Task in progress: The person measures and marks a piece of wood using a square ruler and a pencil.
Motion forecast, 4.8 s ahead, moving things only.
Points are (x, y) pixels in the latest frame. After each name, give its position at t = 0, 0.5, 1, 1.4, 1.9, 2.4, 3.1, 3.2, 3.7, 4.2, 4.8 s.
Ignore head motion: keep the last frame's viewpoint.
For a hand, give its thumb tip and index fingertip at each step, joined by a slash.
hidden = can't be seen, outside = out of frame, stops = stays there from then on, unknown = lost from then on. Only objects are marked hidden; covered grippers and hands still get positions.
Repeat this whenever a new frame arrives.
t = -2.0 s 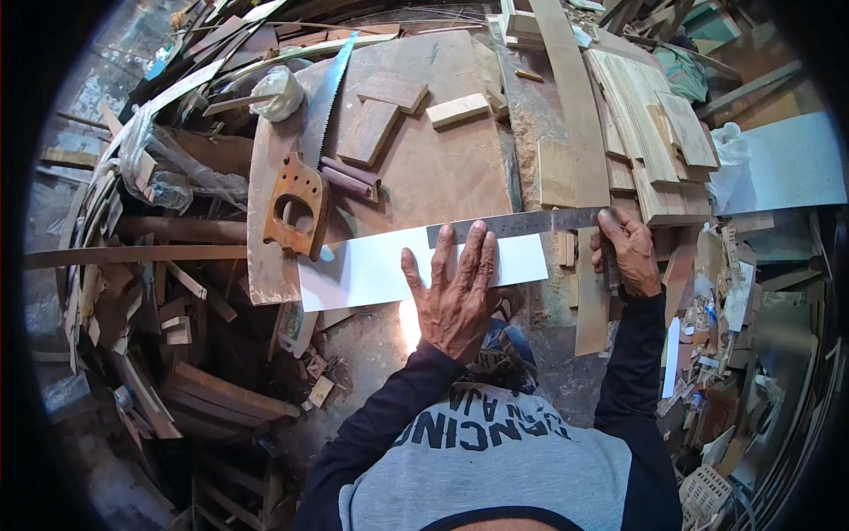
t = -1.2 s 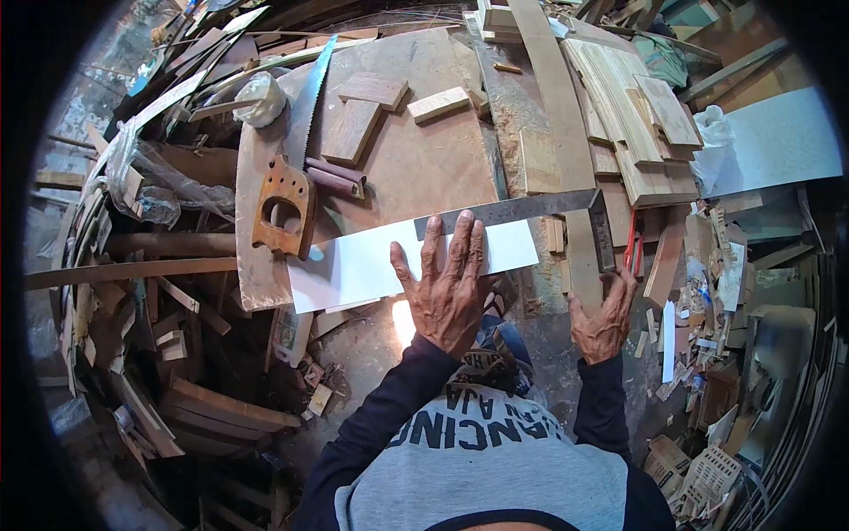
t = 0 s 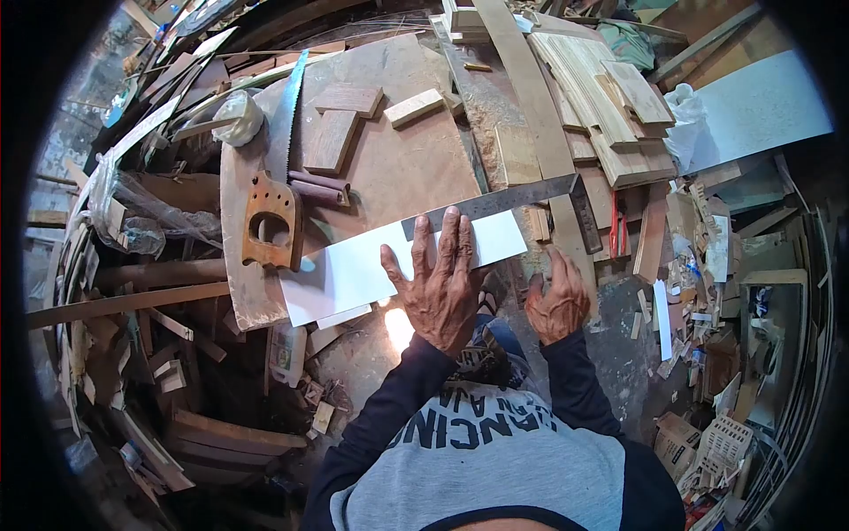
long thin wooden strip: (543, 117) (541, 114) (540, 106) (546, 109) (553, 106) (577, 109) (663, 126) (663, 127) (664, 144) stops
right hand: (543, 275)/(551, 250) (568, 277)/(602, 252) (569, 291)/(603, 273) (576, 291)/(606, 274) (596, 300)/(601, 282) (620, 300)/(597, 285) (683, 278)/(693, 266) (683, 277)/(693, 265) (695, 274)/(702, 260) (737, 287)/(740, 277) (596, 179)/(597, 174)

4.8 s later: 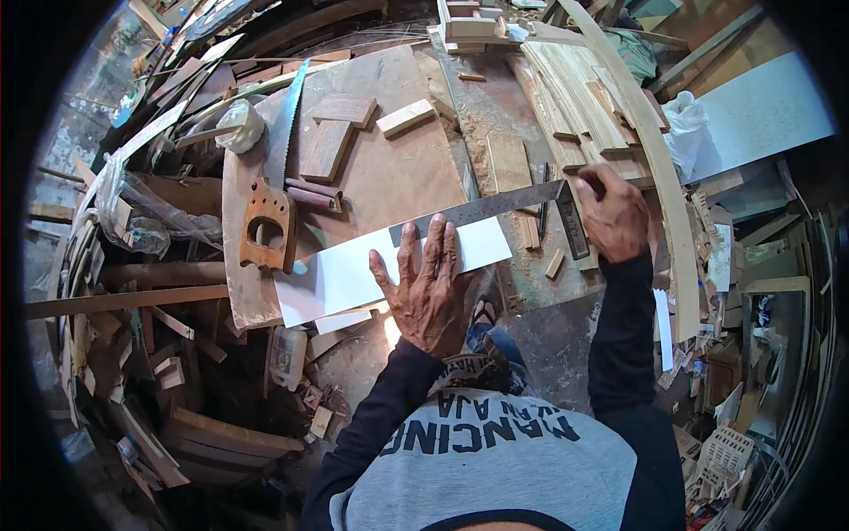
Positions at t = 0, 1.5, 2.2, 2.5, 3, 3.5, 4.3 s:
black pencil: (544, 206) (561, 109) (580, 192) (576, 189) stops
right hand: (582, 186)/(584, 181) (561, 88)/(566, 63) (568, 188)/(577, 190) (555, 193)/(571, 208) stops

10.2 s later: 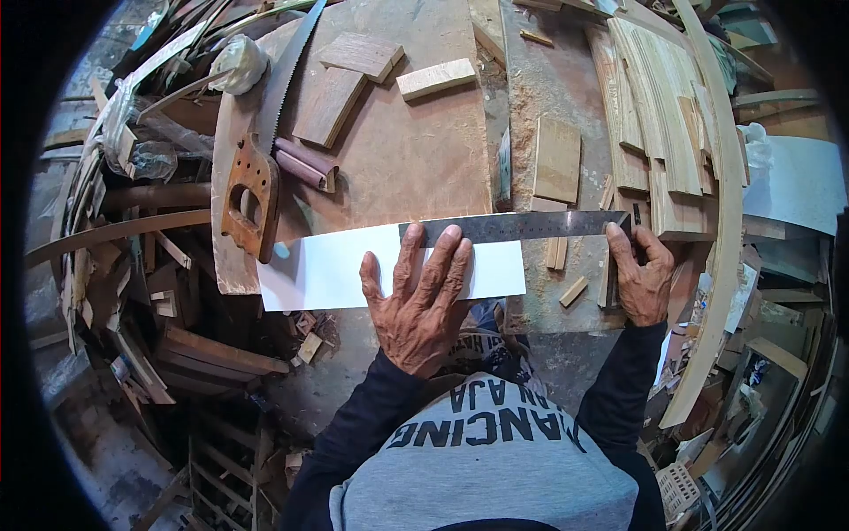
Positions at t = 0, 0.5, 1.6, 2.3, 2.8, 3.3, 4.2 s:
metal try square: (535, 224) (534, 225) (533, 227) (508, 229) (507, 229) (524, 228) (458, 234)
black pencil: (638, 223) (638, 223) (634, 233) (537, 223) (536, 221) (596, 173) (380, 189)
white rectangular panel: (391, 264) (386, 264) (382, 266) (383, 265) (382, 264) (373, 268) (371, 261)
right hand: (612, 226)/(628, 251) (613, 229)/(621, 246) (612, 249)/(626, 223) (538, 243)/(519, 211) (535, 243)/(519, 207) (590, 132)/(567, 162) (362, 213)/(370, 198)

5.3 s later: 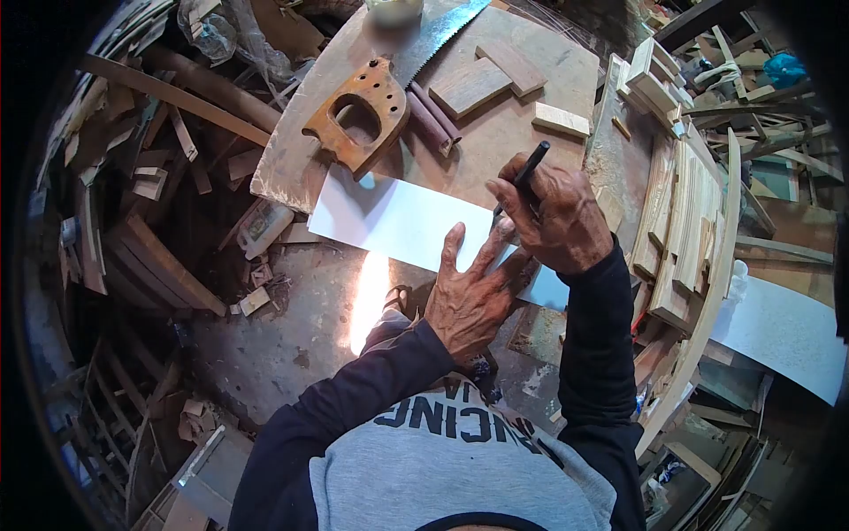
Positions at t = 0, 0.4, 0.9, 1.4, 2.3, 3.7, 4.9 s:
metal try square: (525, 246) (525, 245) (546, 246) (582, 260) (580, 264) (563, 304) (565, 306)
black pencil: (521, 178) (524, 181) (572, 163) (663, 283) (646, 303) (646, 340) (643, 340)
white rectangular panel: (440, 234) (439, 233) (439, 233) (439, 233) (441, 233) (469, 240) (481, 244)
left hand: (512, 302)/(533, 268) (514, 302)/(532, 268) (514, 301)/(533, 264) (512, 304)/(537, 259) (513, 301)/(536, 263) (471, 301)/(486, 279) (467, 289)/(481, 281)
right hand: (501, 188)/(506, 182) (498, 191)/(507, 186) (539, 167)/(547, 176) (655, 269)/(657, 278) (632, 289)/(628, 296) (629, 323)/(616, 335) (623, 323)/(613, 337)

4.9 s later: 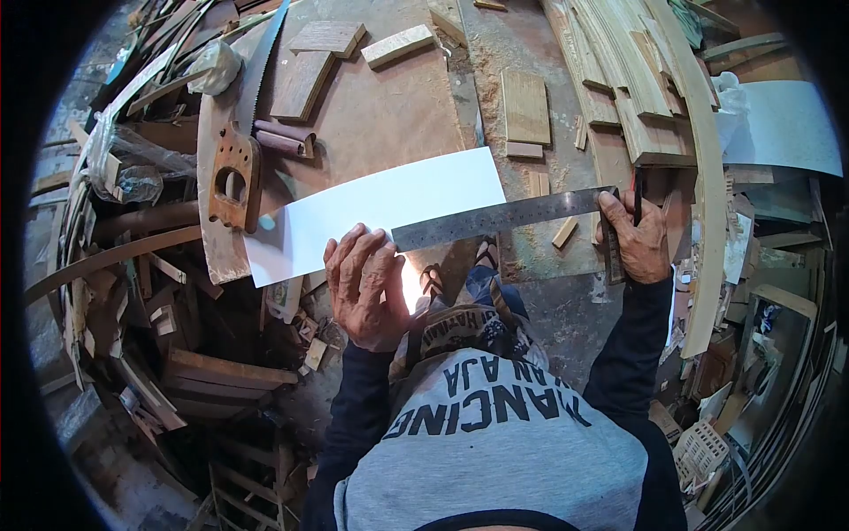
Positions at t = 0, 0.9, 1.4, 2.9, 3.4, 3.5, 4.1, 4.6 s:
left hand: (394, 258)/(394, 246) (399, 257)/(399, 244) (399, 257)/(397, 244) (393, 268)/(395, 260) (394, 272)/(395, 266) (394, 272)/(394, 264) (398, 271)/(374, 247) (397, 270)/(366, 241)

